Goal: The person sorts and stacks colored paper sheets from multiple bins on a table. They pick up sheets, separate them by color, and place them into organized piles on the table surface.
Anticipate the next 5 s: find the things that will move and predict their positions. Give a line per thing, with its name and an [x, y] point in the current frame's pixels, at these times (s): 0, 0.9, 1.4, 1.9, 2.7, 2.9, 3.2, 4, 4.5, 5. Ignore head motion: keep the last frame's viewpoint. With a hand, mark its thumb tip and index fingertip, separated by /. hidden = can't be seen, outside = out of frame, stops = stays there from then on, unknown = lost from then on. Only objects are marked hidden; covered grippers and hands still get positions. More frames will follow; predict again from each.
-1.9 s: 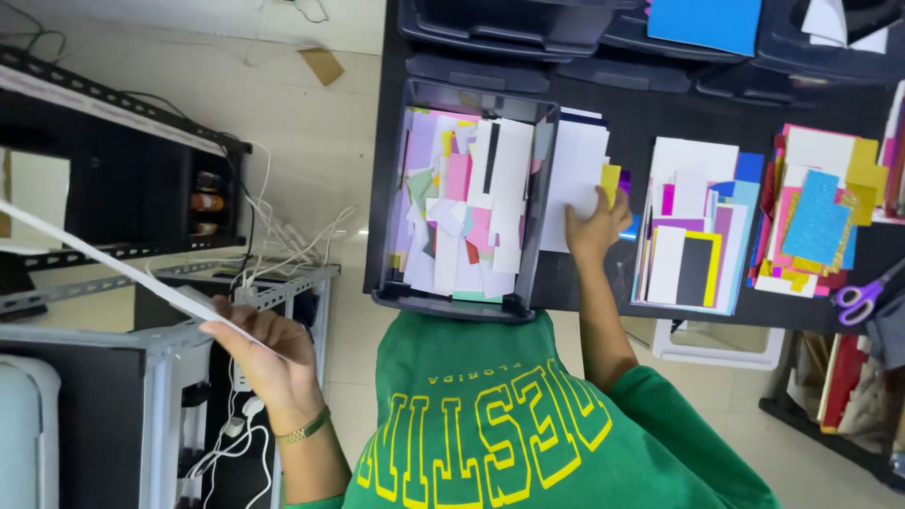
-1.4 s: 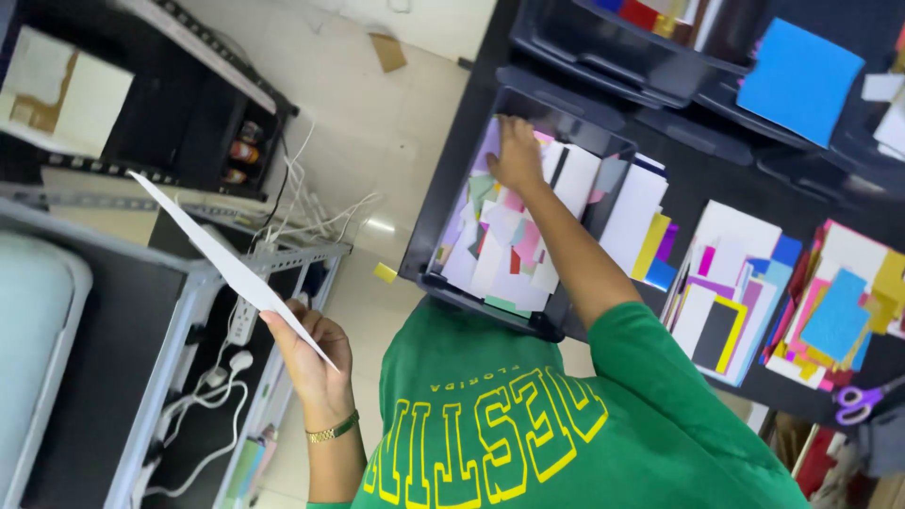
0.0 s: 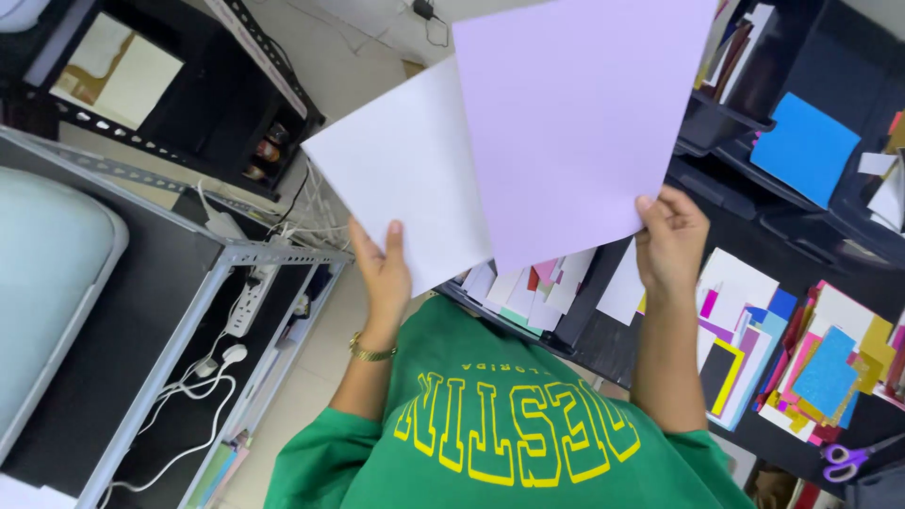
large white sheet: [410, 181] [484, 220] [474, 283] [425, 278] [370, 271] [376, 253] [375, 218] [401, 173] [383, 173] [399, 191]
lavender sheet: [577, 124] [485, 115] [471, 195] [385, 202] [312, 206] [320, 185] [316, 143] [458, 100] [459, 110] [449, 115]
peach sheet: hidden hidden hidden hidden [525, 237] [563, 193] [633, 122] [519, 192] [493, 197] [519, 189]
bunch of mixed paper scraps: [530, 287] [530, 287] [530, 287] [542, 245] [546, 246] [581, 313] stops
left hand: [392, 220]/[360, 197] [430, 239]/[419, 213] [438, 314]/[411, 284] [400, 328]/[364, 303] [364, 330]/[330, 314] [367, 314]/[327, 293] [365, 281]/[327, 260] [438, 247]/[418, 216] [452, 264]/[414, 221] [428, 250]/[412, 222]
right hand: [641, 196]/[650, 184] [586, 257]/[567, 245] [521, 323]/[533, 268] [528, 200]/[534, 181] [573, 183]/[570, 180] [633, 162]/[629, 160] [759, 155]/[779, 154] [594, 258]/[607, 239] [571, 265]/[581, 238] [602, 254]/[607, 249]

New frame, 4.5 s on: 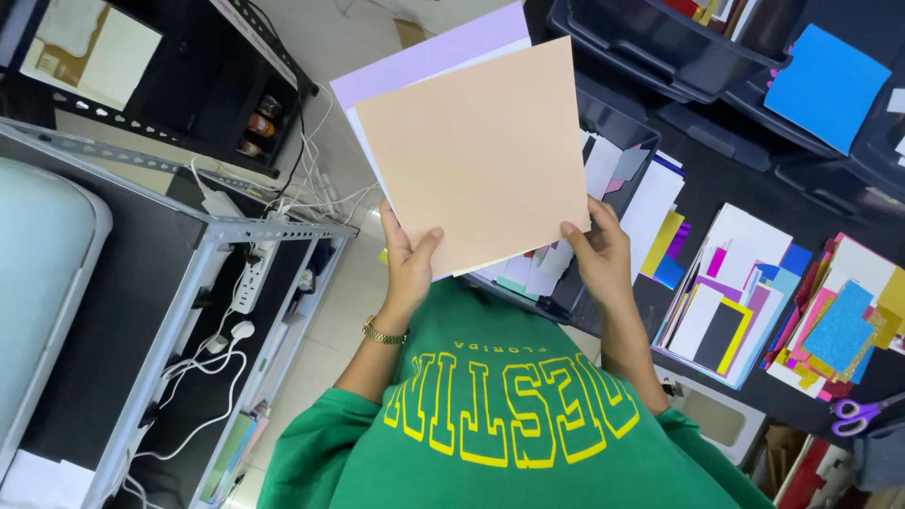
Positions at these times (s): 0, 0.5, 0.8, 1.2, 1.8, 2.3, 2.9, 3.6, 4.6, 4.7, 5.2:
large white sheet: [359, 134] [380, 154] [422, 158] [371, 133] [479, 159] [510, 164] [581, 193] [751, 303] hidden hidden hidden
lavender sheet: [430, 58] [422, 65] [403, 67] [388, 66] [500, 131] [505, 146] [575, 172] [776, 239] [834, 316] [829, 313] outside
peach sheet: [478, 156] [507, 146] [580, 110] [503, 143] [506, 242] [512, 251] [568, 262] [710, 415] [799, 383] [791, 381] [878, 375]
left hand: [438, 229]/[397, 185] [414, 215]/[396, 187] [415, 215]/[396, 189] [460, 214]/[405, 190] [452, 278]/[425, 232] [456, 263]/[435, 216] [513, 283]/[499, 235] [647, 321]/[650, 292] [756, 387]/[746, 344] [751, 382]/[743, 340] [728, 372]/[724, 333]
right hand: [564, 224]/[574, 195] [597, 211]/[602, 205] [603, 217]/[612, 210] [490, 259]/[503, 240] [545, 255]/[561, 240] [551, 270]/[555, 261] [611, 295]/[626, 276] [818, 450]/[822, 445] [832, 418]/[881, 405] [816, 416]/[839, 395] [876, 418]/[896, 413]

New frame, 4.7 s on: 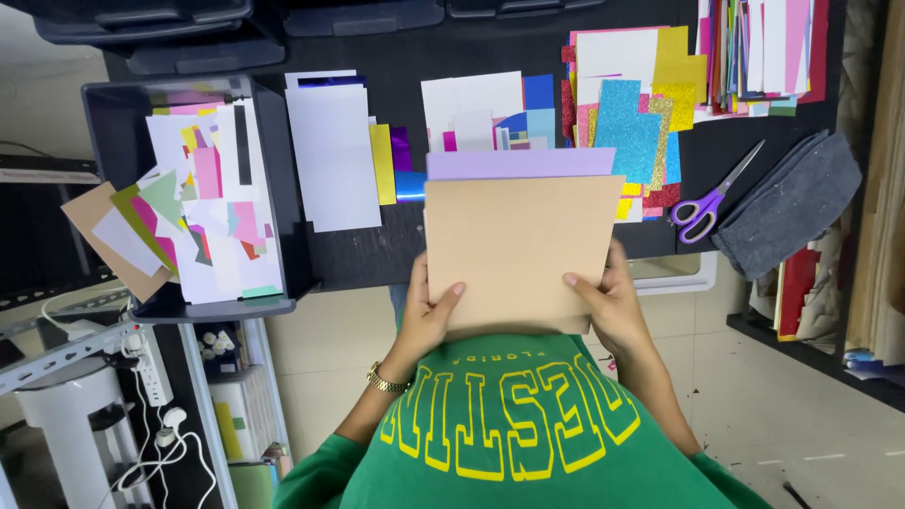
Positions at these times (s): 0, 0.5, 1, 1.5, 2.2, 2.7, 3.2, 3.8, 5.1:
lavender sheet: [520, 163] [705, 107] [696, 26] [673, 24] [560, 115] [544, 121] [512, 133] hidden hidden
peach sheet: [519, 254] [638, 187] [644, 97] [642, 96] [575, 186] [562, 184] [559, 180] [551, 174] [538, 223]
left hand: [460, 283]/[442, 243] [465, 275]/[448, 237] [486, 209]/[467, 168] [483, 208]/[463, 167] [480, 208]/[462, 167] [475, 209]/[457, 166] [455, 230]/[434, 191] [460, 244]/[429, 193] [469, 264]/[427, 226]
right hand: [569, 273]/[593, 235] [649, 236]/[671, 217] [653, 146]/[682, 124] [665, 144]/[694, 116] [568, 209]/[577, 185] [556, 197]/[562, 181] [557, 206]/[562, 188] [545, 209]/[562, 189] [468, 118]/[473, 82]

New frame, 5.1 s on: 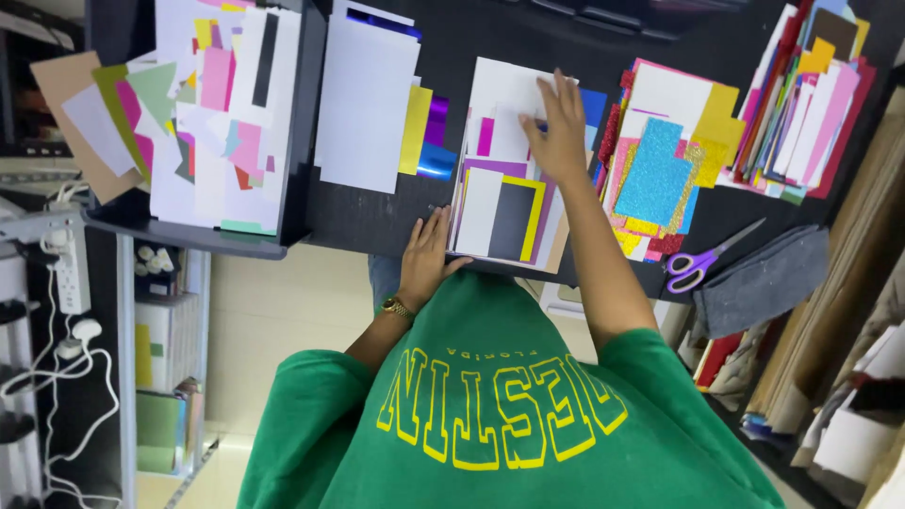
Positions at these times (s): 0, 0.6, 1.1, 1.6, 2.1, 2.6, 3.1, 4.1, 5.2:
bunch of mixed paper scraps: [212, 120] [212, 120] [212, 120] [217, 121] [256, 146] [315, 123] [303, 136] [304, 84] [295, 124]
maroon-topped bunch of colored sheets: hidden hidden hidden hidden [158, 69] [158, 69] [212, 144] [228, 146] [239, 134]
left hand: [475, 259]/[446, 210] [468, 258]/[447, 211] [242, 202]/[164, 184] [102, 156]/[85, 124] [132, 181]/[107, 133] [204, 217]/[237, 160] [246, 217]/[242, 142] [239, 217]/[256, 163] [233, 217]/[235, 144]
right hand: [522, 113]/[539, 78] [508, 91]/[519, 62] [505, 97]/[511, 61] [186, 63]/[142, 32] [218, 70]/[208, 71] [316, 69]/[286, 90] [197, 75]/[174, 40] [172, 27]/outside [225, 95]/[230, 106]

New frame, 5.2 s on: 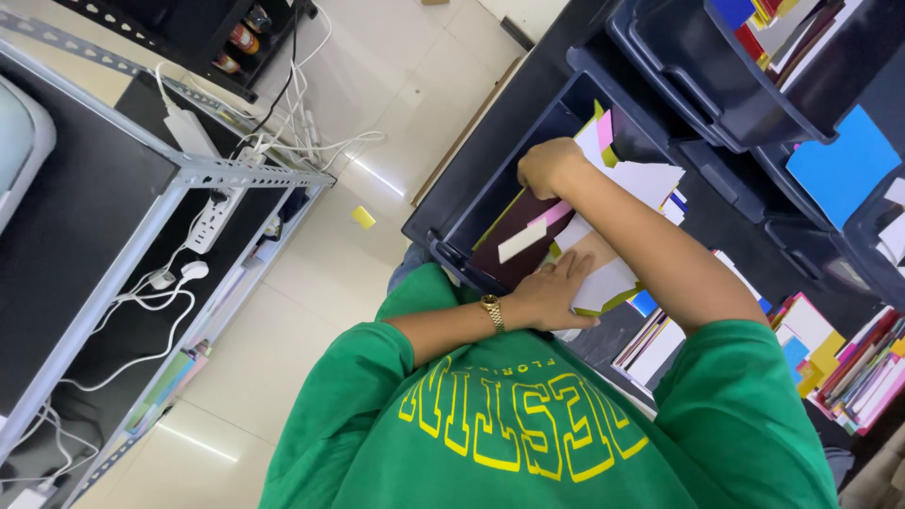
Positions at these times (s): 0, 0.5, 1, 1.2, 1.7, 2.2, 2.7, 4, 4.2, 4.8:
bunch of mixed paper scraps: [611, 247] [601, 256] [591, 252] [573, 276] hidden hidden hidden [798, 256] stops
maroon-topped bunch of colored sheets: [534, 219] [581, 195] [694, 186] [795, 155] [630, 227] [603, 231] [581, 222] [542, 207] [550, 207] [508, 173]
medium white sheet: hidden hidden hidden [701, 261] [564, 312] [546, 308] [537, 304] [608, 282] [639, 283] [624, 276]
left hand: [600, 323]/[591, 255] [590, 322]/[584, 253] [565, 285]/[542, 266] [533, 237]/[537, 213] [552, 228]/[563, 185] [513, 226]/[513, 192] [501, 229]/[506, 198] [494, 230]/[480, 188] [505, 231]/[491, 186] [458, 202]/[441, 160]
right hand: [541, 187]/[529, 191] [591, 196]/[569, 201] [790, 203]/[760, 191] [811, 241]/[870, 210] [617, 278]/[665, 264] [701, 329]/[713, 334] [592, 298]/[630, 284] [626, 314]/[629, 318] [666, 339]/[675, 328] [621, 321]/[656, 326]

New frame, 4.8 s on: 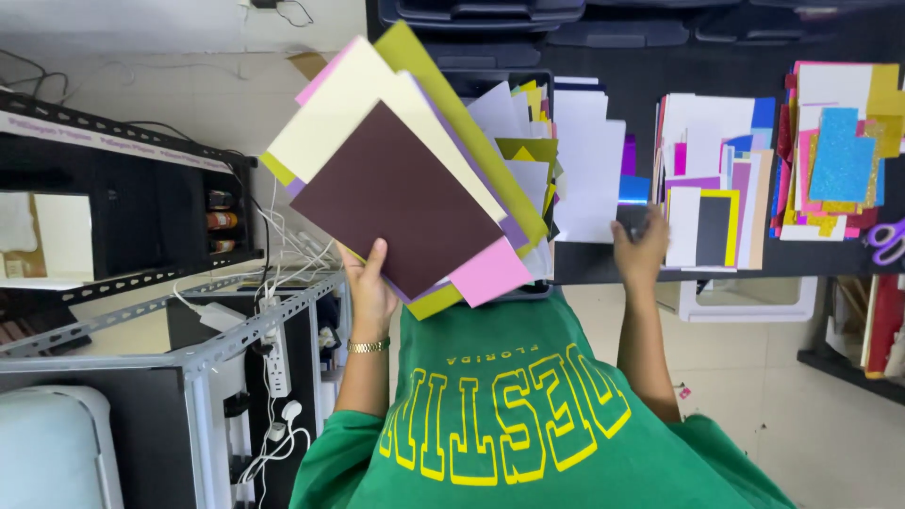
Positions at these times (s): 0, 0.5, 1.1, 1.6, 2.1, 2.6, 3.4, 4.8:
maroon-topped bunch of colored sheets: [403, 187] [457, 212] [513, 203] [607, 169] [700, 208] [724, 217] [882, 209] [854, 219]
medium white sheet: [591, 181] [601, 157] stops
left hand: [380, 239]/[346, 218] [445, 267]/[413, 231] [481, 251]/[461, 218] [594, 229]/[564, 203] [687, 259]/[648, 235] [711, 260]/[676, 234] [730, 222]/[718, 191] [713, 197]/[701, 161]
right hand: [616, 222]/[651, 203] [534, 231]/[545, 193] [594, 263]/[620, 195] [688, 265]/[696, 256] [771, 279]/[776, 271] [815, 279]/[821, 279] [874, 264]/[903, 256] [867, 277]/[881, 269]

